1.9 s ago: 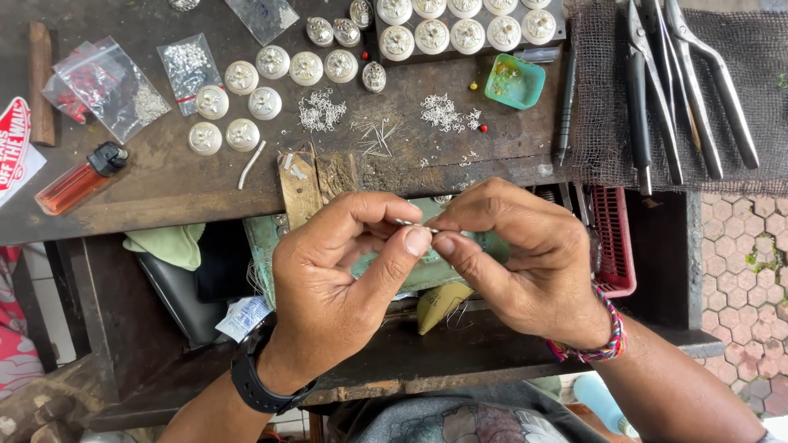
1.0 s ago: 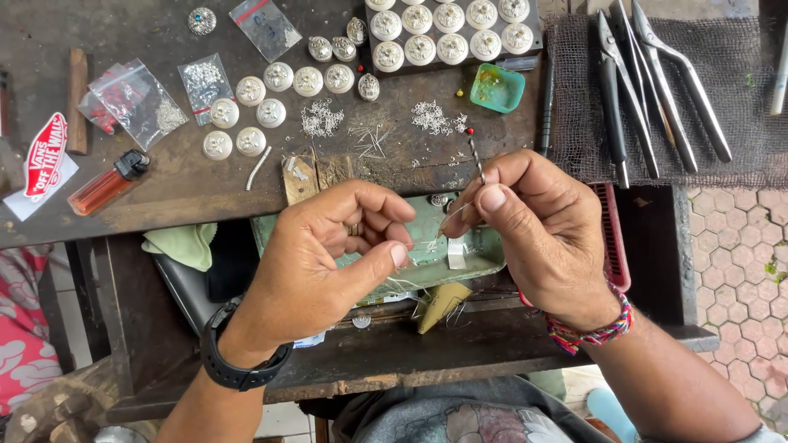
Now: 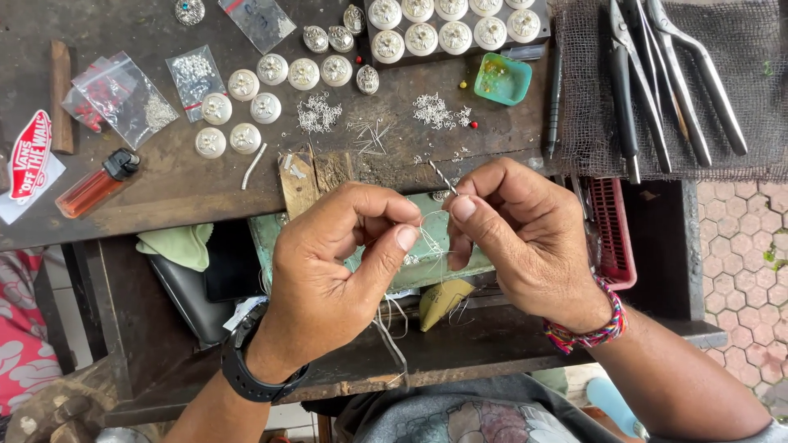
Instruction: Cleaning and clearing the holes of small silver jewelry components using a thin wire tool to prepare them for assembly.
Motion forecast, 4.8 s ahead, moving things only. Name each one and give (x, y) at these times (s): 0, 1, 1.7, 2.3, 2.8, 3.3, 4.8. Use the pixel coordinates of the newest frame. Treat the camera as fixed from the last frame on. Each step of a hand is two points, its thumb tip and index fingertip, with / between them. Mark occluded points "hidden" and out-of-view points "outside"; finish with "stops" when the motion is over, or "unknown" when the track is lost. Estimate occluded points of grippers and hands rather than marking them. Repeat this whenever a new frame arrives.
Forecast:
thin twisted metal drill bit: (445, 180) (442, 180) (462, 165) (444, 175) (458, 162) (485, 146) (428, 191)
bunch of thin silver wire: (400, 283) (414, 261) (421, 258) (411, 283) (404, 280) (422, 278) (404, 288)
left hand: (411, 229)/(412, 219) (395, 234)/(388, 218) (415, 229)/(416, 230) (401, 229)/(402, 214) (369, 205)/(367, 198) (415, 245)/(411, 226) (402, 216)/(401, 220)
right hand: (457, 202)/(460, 217) (450, 209)/(446, 220) (468, 193)/(463, 205) (448, 202)/(451, 219) (462, 192)/(463, 207) (485, 177)/(481, 194) (435, 217)/(439, 228)

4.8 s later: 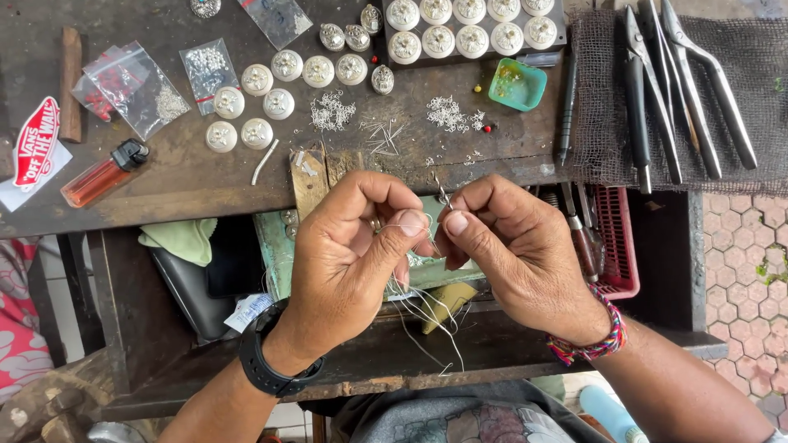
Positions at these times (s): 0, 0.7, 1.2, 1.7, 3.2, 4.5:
thin twisted metal drill bit: (443, 193) (445, 185) (433, 202) (444, 185) (438, 215) (440, 213)
bunch of thin silver wire: (419, 289) (413, 286) (396, 292) (398, 280) (383, 298) (404, 285)
left hand: (419, 217)/(417, 221) (416, 219)/(415, 194) (412, 218)/(403, 206) (393, 223)/(396, 198) (406, 219)/(399, 211) (414, 220)/(389, 209)
right hand: (450, 220)/(453, 230) (454, 212)/(452, 225) (443, 223)/(444, 238) (451, 209)/(450, 222) (442, 238)/(436, 243) (443, 237)/(441, 240)

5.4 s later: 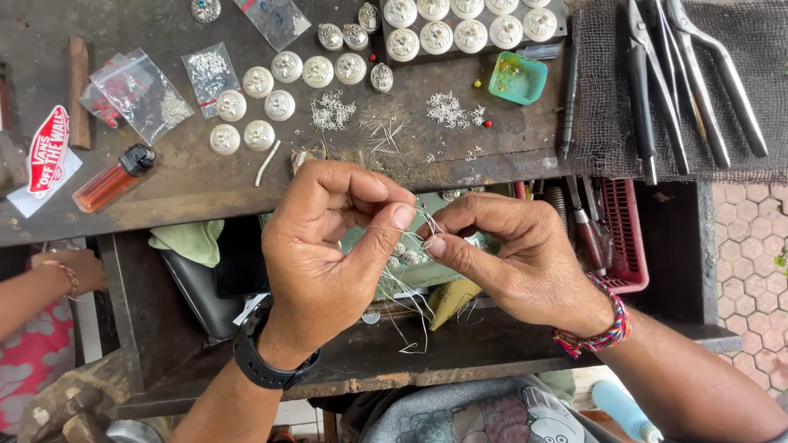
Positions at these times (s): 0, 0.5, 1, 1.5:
thin twisted metal drill bit: (430, 221) (429, 222) (462, 179) (455, 185)
bunch of thin silver wire: (404, 277) (402, 278) (412, 268) (424, 269)
left hand: (403, 207)/(377, 200) (402, 205)/(383, 199) (406, 214)/(412, 190) (416, 210)/(423, 201)
right hand: (427, 243)/(435, 246) (429, 242)/(442, 252) (458, 206)/(461, 216) (457, 211)/(458, 215)

